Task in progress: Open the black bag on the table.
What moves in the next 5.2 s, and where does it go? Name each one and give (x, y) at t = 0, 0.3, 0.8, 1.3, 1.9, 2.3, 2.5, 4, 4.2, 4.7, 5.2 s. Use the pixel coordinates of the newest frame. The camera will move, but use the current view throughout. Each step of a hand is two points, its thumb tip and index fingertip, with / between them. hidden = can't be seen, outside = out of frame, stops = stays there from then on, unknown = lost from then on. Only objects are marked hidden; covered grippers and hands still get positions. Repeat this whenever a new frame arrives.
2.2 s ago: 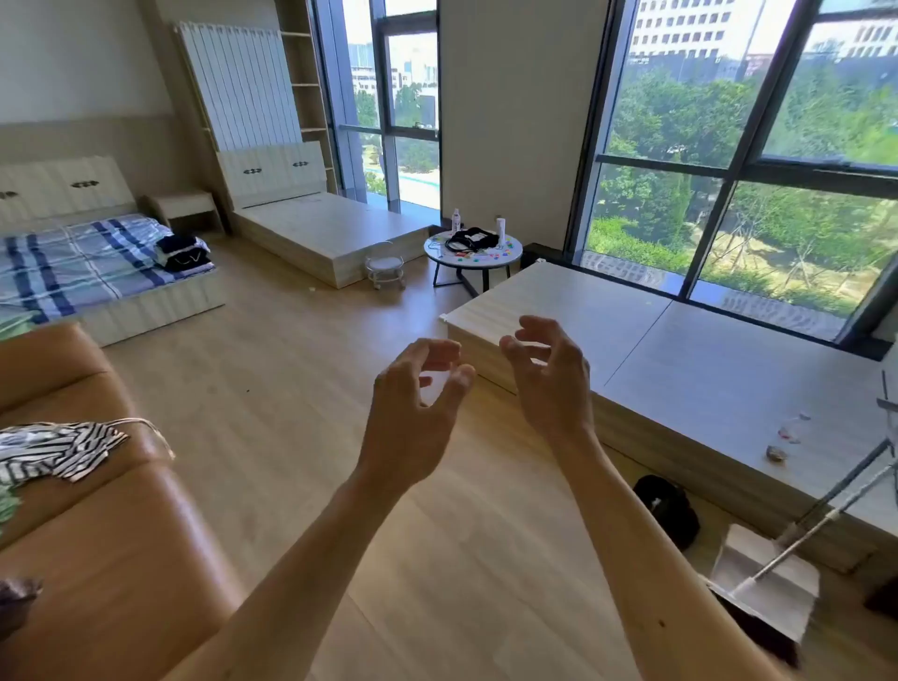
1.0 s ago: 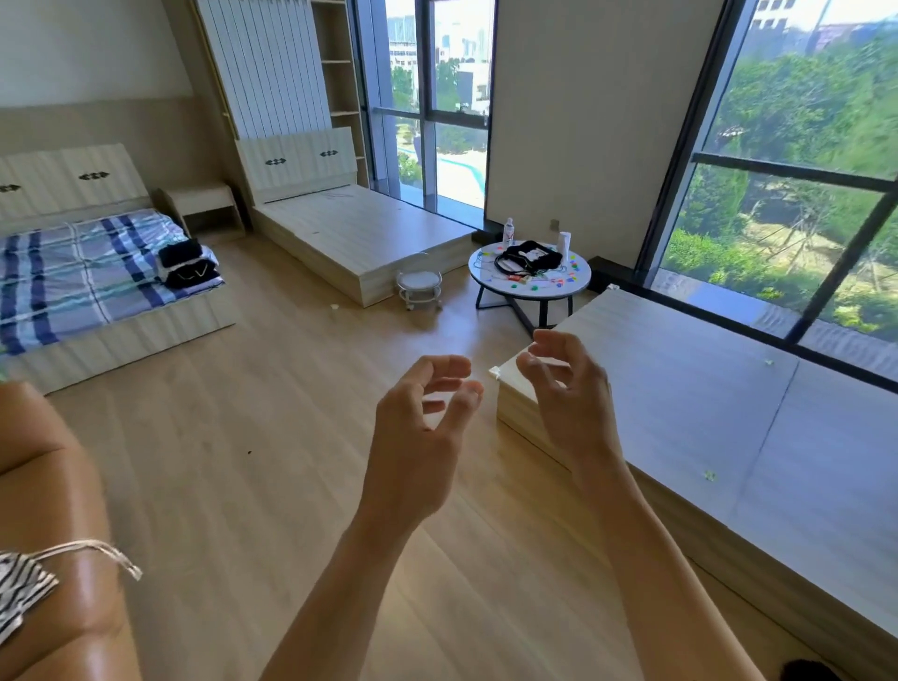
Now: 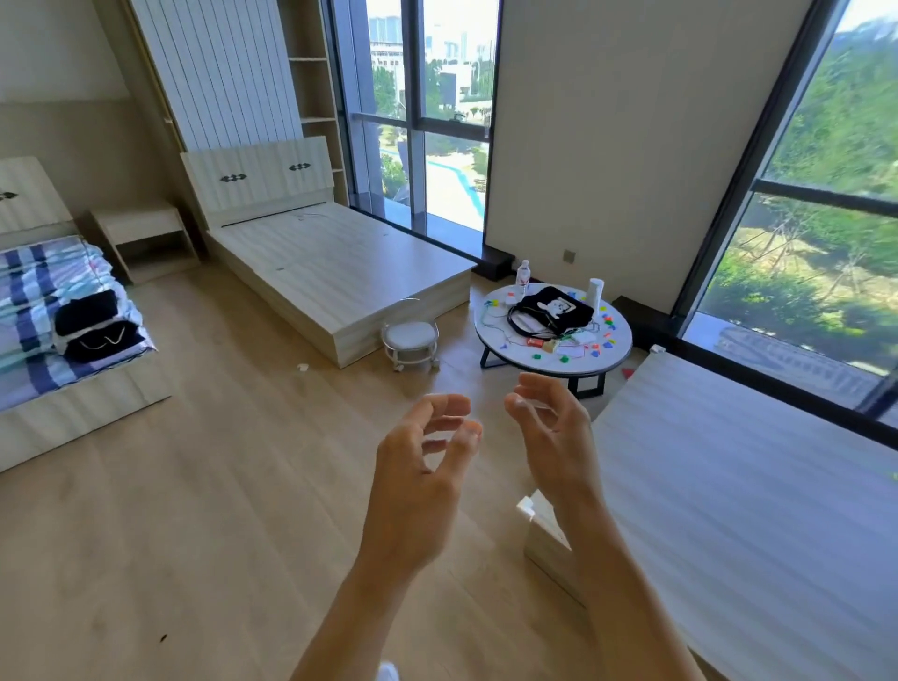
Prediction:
left hand: (476, 421)/(481, 405) (439, 284)/(445, 280) (451, 233)/(456, 234) (491, 200)/(494, 202) (524, 198)/(527, 198) (532, 214)/(536, 216) (538, 238)/(540, 240) (552, 322)/(550, 319) (554, 320)/(549, 320) (532, 307)/(530, 306) (521, 303)/(518, 298)
right hand: (510, 393)/(515, 376) (484, 302)/(490, 294) (476, 249)/(480, 246) (509, 219)/(512, 220) (537, 217)/(542, 220) (542, 227)/(546, 231) (546, 247)/(550, 250) (559, 327)/(557, 321) (553, 325)/(556, 319) stops

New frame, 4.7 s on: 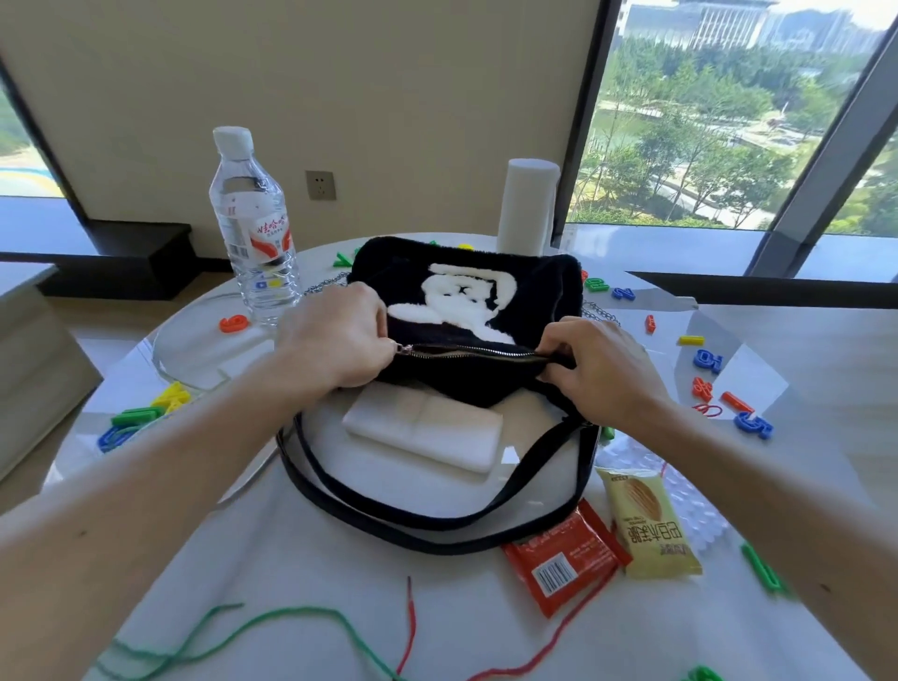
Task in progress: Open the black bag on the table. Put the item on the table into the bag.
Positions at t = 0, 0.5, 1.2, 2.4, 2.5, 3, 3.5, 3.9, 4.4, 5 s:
black plush bag: (463, 312) (456, 317) (432, 322) (472, 323) (473, 325) (466, 321) (471, 319) (474, 310) (466, 317) (469, 332)
folded white tissue pack: (424, 425) (424, 425) (424, 425) (387, 440) (389, 441) (394, 436) (409, 371) hidden hidden hidden
left hand: (386, 343)/(379, 349) (323, 351)/(290, 330) (466, 406)/(443, 412) (372, 350)/(407, 355) (379, 356)/(408, 350) (385, 323)/(385, 301) (379, 314)/(395, 285) (386, 332)/(425, 259) (382, 328)/(413, 261) (387, 353)/(407, 284)
right hand: (540, 365)/(544, 363) (521, 381)/(540, 369) (501, 290)/(482, 299) (411, 475)/(440, 419) (409, 477)/(441, 418) (450, 443)/(457, 421) (438, 388)/(452, 379) (398, 333)/(418, 318) (452, 341)/(455, 335) (626, 350)/(666, 362)

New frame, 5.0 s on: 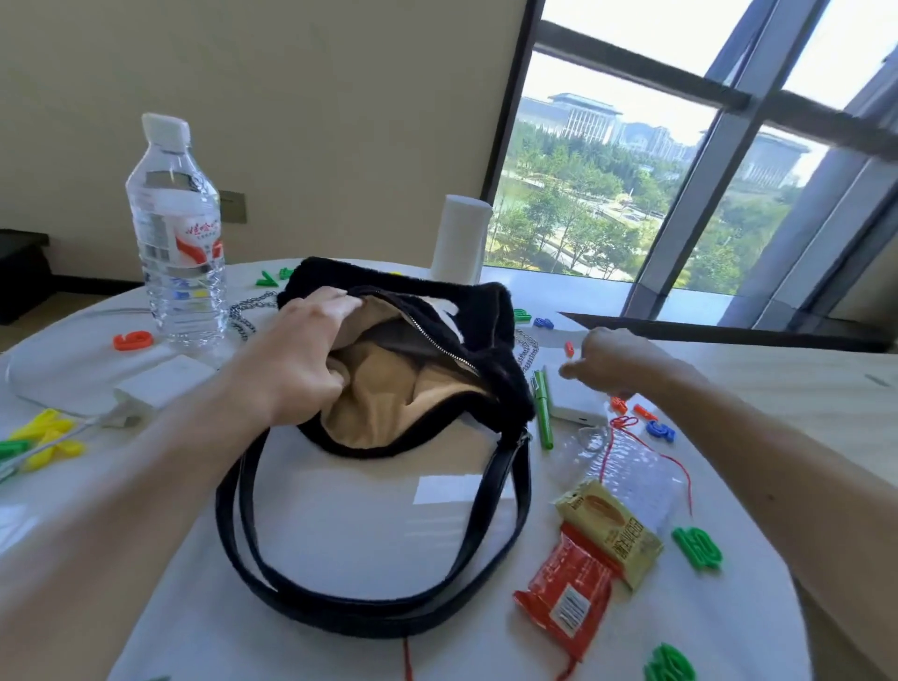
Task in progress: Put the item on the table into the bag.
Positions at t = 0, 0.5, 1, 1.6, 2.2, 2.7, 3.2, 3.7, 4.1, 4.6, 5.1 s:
black plush bag: (410, 354) (415, 356) (410, 360) (402, 340) (420, 356) (415, 356) (396, 365) (408, 355) (387, 357) (407, 377) (407, 377)
white power bank: (572, 392) (584, 401) (452, 348) hidden hidden hidden hidden hidden hidden hidden hidden
green pens: (542, 407) (542, 407) (542, 407) (542, 407) (542, 407) (556, 422) (393, 325) (393, 361) (393, 371) stops
red snack packet: (568, 593) (568, 593) (568, 593) (568, 593) (568, 593) (568, 593) (568, 593) (568, 593) (568, 593) (609, 621) (611, 532)
gold snack packet: (610, 531) (610, 531) (610, 531) (610, 531) (610, 531) (610, 531) (610, 531) (610, 531) (610, 531) (634, 556) (601, 432)
left hand: (338, 368)/(359, 298) (337, 374)/(358, 337) (343, 335)/(364, 270) (338, 320)/(383, 252) (338, 334)/(369, 270) (333, 342)/(362, 278) (337, 338)/(358, 287) (336, 340)/(365, 274) (325, 367)/(357, 305) (622, 550)/(588, 529) (590, 523)/(568, 482)
right hand: (559, 367)/(593, 377) (546, 395)/(575, 370) (485, 338)/(473, 327) (379, 354)/(371, 304) (531, 323)/(525, 328) (527, 384)/(532, 345) (416, 301)/(389, 242) (397, 352)/(384, 352) (411, 398)/(398, 364) (589, 543)/(557, 467) (581, 427)/(589, 370)

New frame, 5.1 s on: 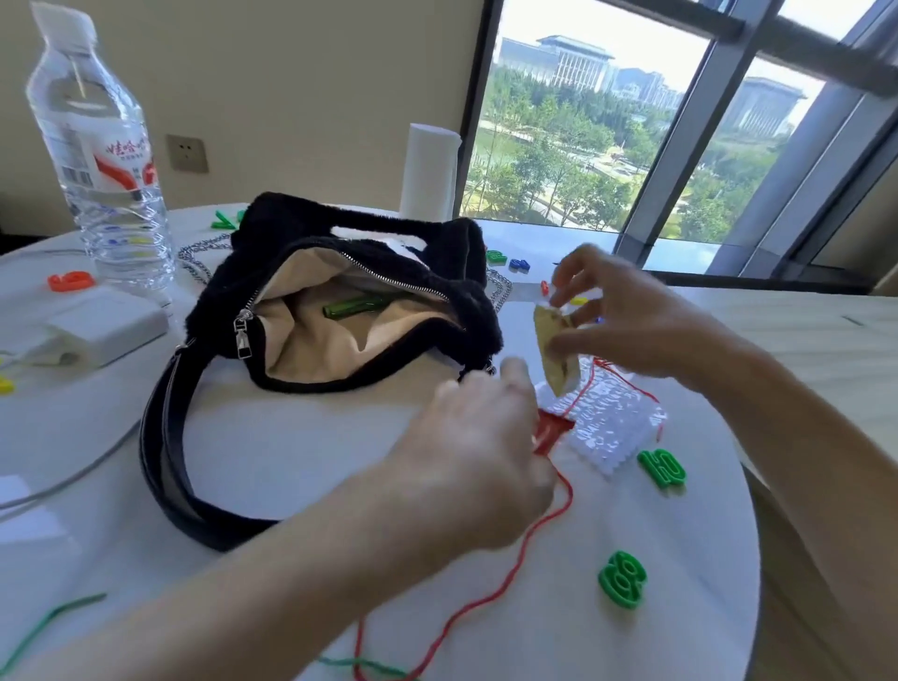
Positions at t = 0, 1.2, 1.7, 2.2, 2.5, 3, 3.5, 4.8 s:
black plush bag: (354, 295) (345, 282) (377, 262) (357, 271) (350, 262) (334, 284) (334, 284) (352, 264)
red snack packet: (550, 430) (398, 292) hidden hidden hidden hidden hidden hidden
gold snack packet: (557, 348) (429, 279) hidden hidden hidden hidden hidden hidden
clear water bottle: (102, 154) (102, 154) (102, 154) (102, 154) (102, 154) (98, 158) (63, 47) (345, 255)
left hand: (542, 436)/(521, 397) (267, 296)/(278, 305) (260, 252)/(291, 171) (268, 263)/(303, 201) (286, 272)/(281, 250) (151, 167)/(67, 156) (101, 88)/(38, 52) (280, 243)/(308, 207)
right hand: (543, 351)/(551, 292) (406, 311)/(402, 266) (286, 285)/(286, 232) (326, 270)/(323, 230) (288, 326)/(308, 327) (275, 280)/(295, 267) (345, 182)/(366, 133) (339, 303)/(349, 204)

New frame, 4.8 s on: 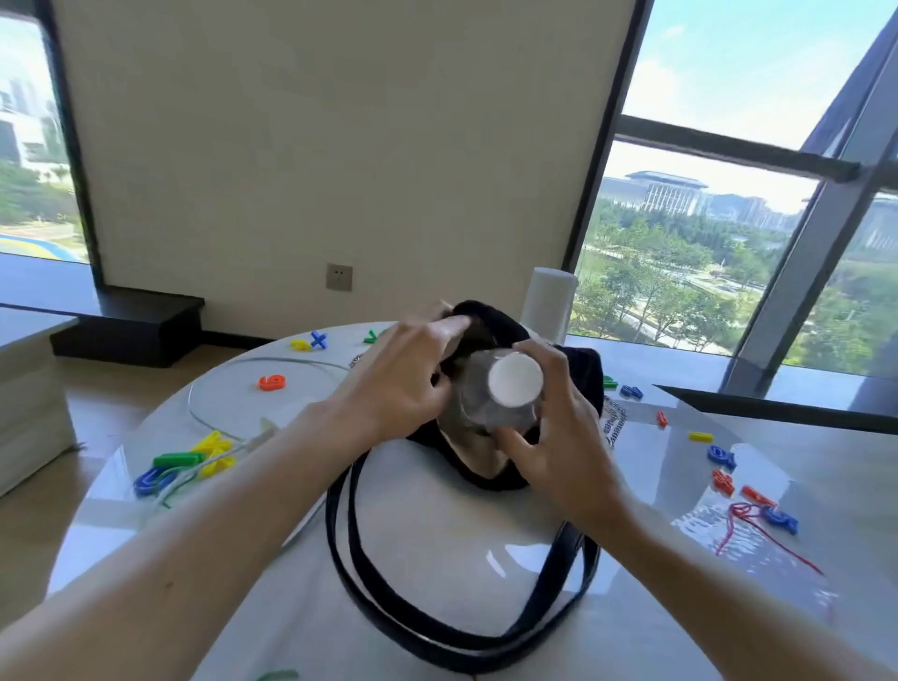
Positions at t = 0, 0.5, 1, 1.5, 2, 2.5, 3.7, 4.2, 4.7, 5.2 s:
black plush bag: (498, 393) (500, 357) (500, 363) (493, 396) (499, 398) (499, 382) (451, 341) stops
white paper roll: (547, 305) (547, 305) (547, 305) (547, 305) (547, 305) (548, 306) (520, 384) (513, 418) (546, 413) (518, 381)
left hand: (447, 374)/(472, 348) (454, 361)/(495, 288) (450, 374)/(508, 312) (425, 431)/(460, 407) (444, 432)/(468, 412) (456, 430)/(482, 401) (568, 349)/(555, 336) (513, 386)/(508, 369) (505, 343)/(554, 352) (505, 291)/(533, 328)
right hand: (488, 427)/(511, 351) (489, 332)/(487, 302) (502, 325)/(495, 315) (509, 426)/(524, 427) (560, 284)/(608, 252) (530, 308)/(549, 300) (568, 297)/(584, 337) (661, 230)/(648, 312) (580, 274)/(561, 348) (538, 326)/(543, 361)

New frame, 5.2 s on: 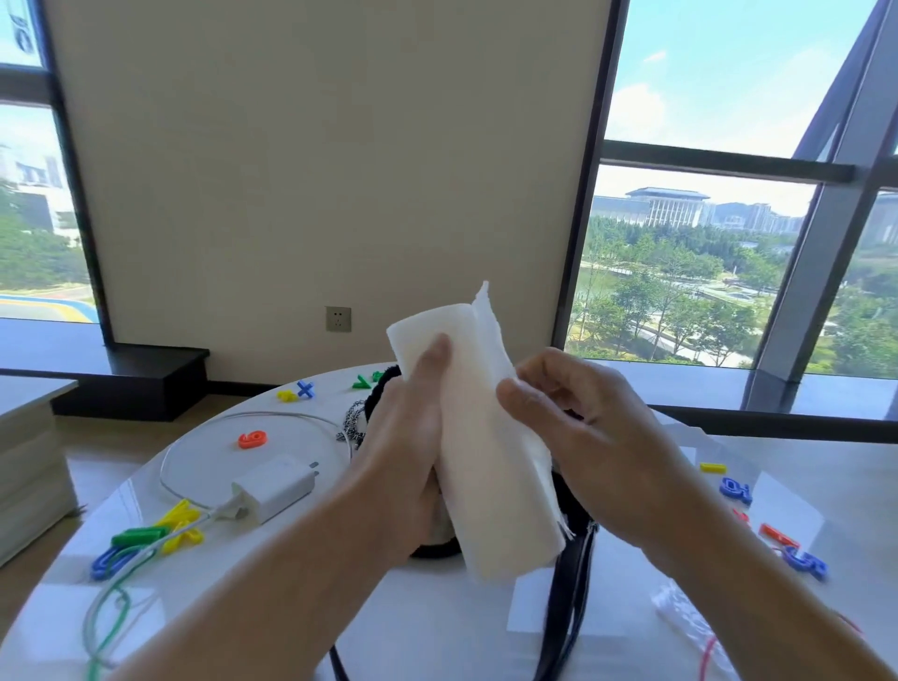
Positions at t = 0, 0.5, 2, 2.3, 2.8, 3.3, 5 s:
black plush bag: (386, 400) (386, 400) (464, 444) (460, 417) (473, 452) stops
white paper roll: (477, 438) (464, 416) (457, 385) (463, 391) (489, 422) stops
white charger with cable: (274, 486) (274, 486) (274, 486) (274, 486) (277, 485) (280, 484) (383, 318)
left hand: (460, 340)/(498, 375) (471, 343)/(475, 349) (428, 416)/(450, 367) (424, 419)/(444, 367) (393, 443)/(395, 408) (320, 533)/(270, 465) (400, 249)/(434, 340)
right hand: (491, 379)/(503, 415) (502, 412)/(521, 428) (479, 426)/(465, 364) (480, 393)/(470, 357) (461, 495)/(478, 497) (406, 564)/(428, 528) (543, 328)/(500, 308)

